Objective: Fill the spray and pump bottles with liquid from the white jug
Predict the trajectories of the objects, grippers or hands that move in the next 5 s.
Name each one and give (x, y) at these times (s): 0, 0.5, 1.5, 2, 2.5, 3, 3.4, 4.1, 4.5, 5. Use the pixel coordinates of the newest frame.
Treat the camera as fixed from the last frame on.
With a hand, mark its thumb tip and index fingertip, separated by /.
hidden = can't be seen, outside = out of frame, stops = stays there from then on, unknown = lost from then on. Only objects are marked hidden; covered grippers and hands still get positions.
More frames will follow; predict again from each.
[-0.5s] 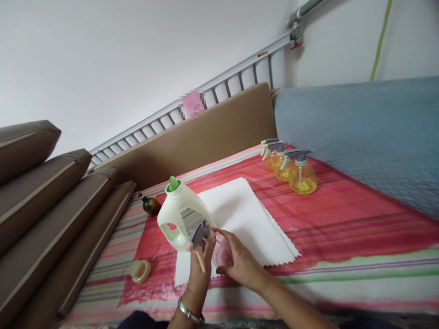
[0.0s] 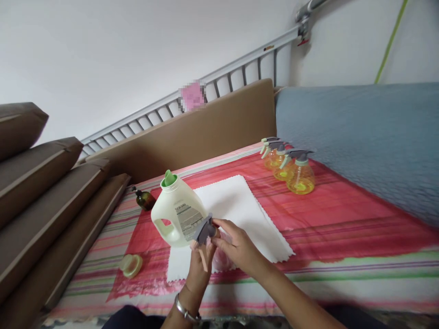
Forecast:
pink spray bottle: (218, 250) (214, 254) (216, 255) (216, 255) (219, 252) (216, 252) (217, 249) (196, 254) stops
left hand: (216, 240)/(213, 228) (192, 242)/(193, 218) (228, 269)/(212, 234) (230, 268)/(214, 232) (230, 269)/(215, 233) (223, 264)/(216, 235) (220, 270)/(216, 237) (188, 277)/(189, 234) (185, 244)/(189, 255) (185, 240)/(192, 238)
right hand: (214, 239)/(208, 221) (208, 238)/(206, 225) (213, 237)/(212, 228) (215, 242)/(212, 229) (217, 242)/(214, 229) (216, 246)/(221, 235) (217, 242)/(225, 230) (199, 244)/(212, 222) (201, 245)/(214, 221) (204, 246)/(212, 230)

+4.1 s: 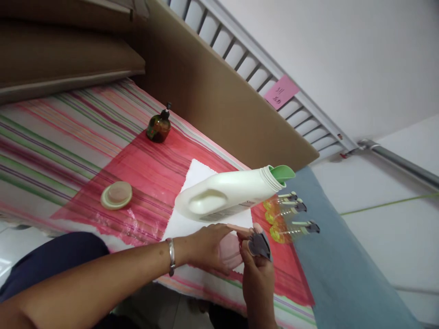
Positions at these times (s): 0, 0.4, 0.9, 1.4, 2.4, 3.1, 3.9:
left hand: (241, 277)/(254, 235) (248, 242)/(230, 247) (258, 242)/(261, 243) (253, 243)/(257, 243) (252, 243)/(257, 243) (250, 242)/(255, 242) (250, 243)/(253, 244)
right hand: (242, 242)/(252, 227) (246, 245)/(256, 228) (244, 247)/(249, 234) (246, 251)/(247, 236) stops

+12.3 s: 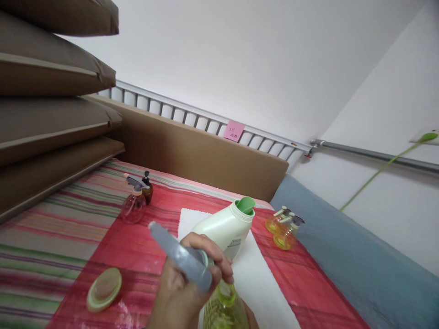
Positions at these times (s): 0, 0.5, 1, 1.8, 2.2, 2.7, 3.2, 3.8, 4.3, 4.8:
yellow spray bottle: hidden hidden hidden (332, 259) (327, 255) (314, 242) (311, 236) (312, 229) (306, 217) (296, 215)
grey spray head with green trigger: (184, 259) (167, 209) (186, 236) (191, 230) (198, 235) (197, 234) (198, 235) (198, 234) stops
left hand: (216, 266)/(213, 263) (182, 215)/(189, 212) (200, 242)/(198, 226) (207, 247)/(210, 223) (211, 251)/(216, 231) (210, 252)/(213, 233) (210, 250)/(214, 231) (209, 250)/(214, 230) (211, 252)/(218, 232) (211, 253)/(218, 232)

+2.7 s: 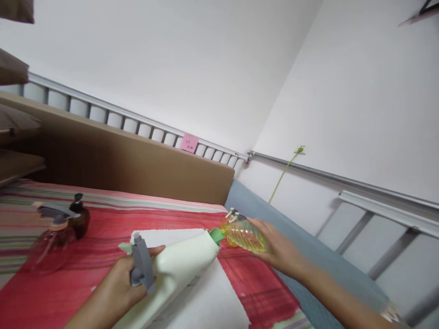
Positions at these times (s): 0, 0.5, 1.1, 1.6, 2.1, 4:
yellow spray bottle: (246, 236) (244, 232) (243, 226) (237, 217) (229, 217) outside
grey spray head with green trigger: (141, 261) (143, 262) (143, 261) (144, 261) (146, 261) outside
left hand: (155, 278)/(162, 253) (155, 276)/(163, 251) (155, 276)/(163, 250) (156, 278)/(166, 252) (156, 279)/(166, 252) (97, 301)/(103, 261)
right hand: (256, 248)/(247, 220) (258, 241)/(245, 215) (259, 232)/(242, 211) (259, 214)/(230, 208) (247, 213)/(220, 212) outside

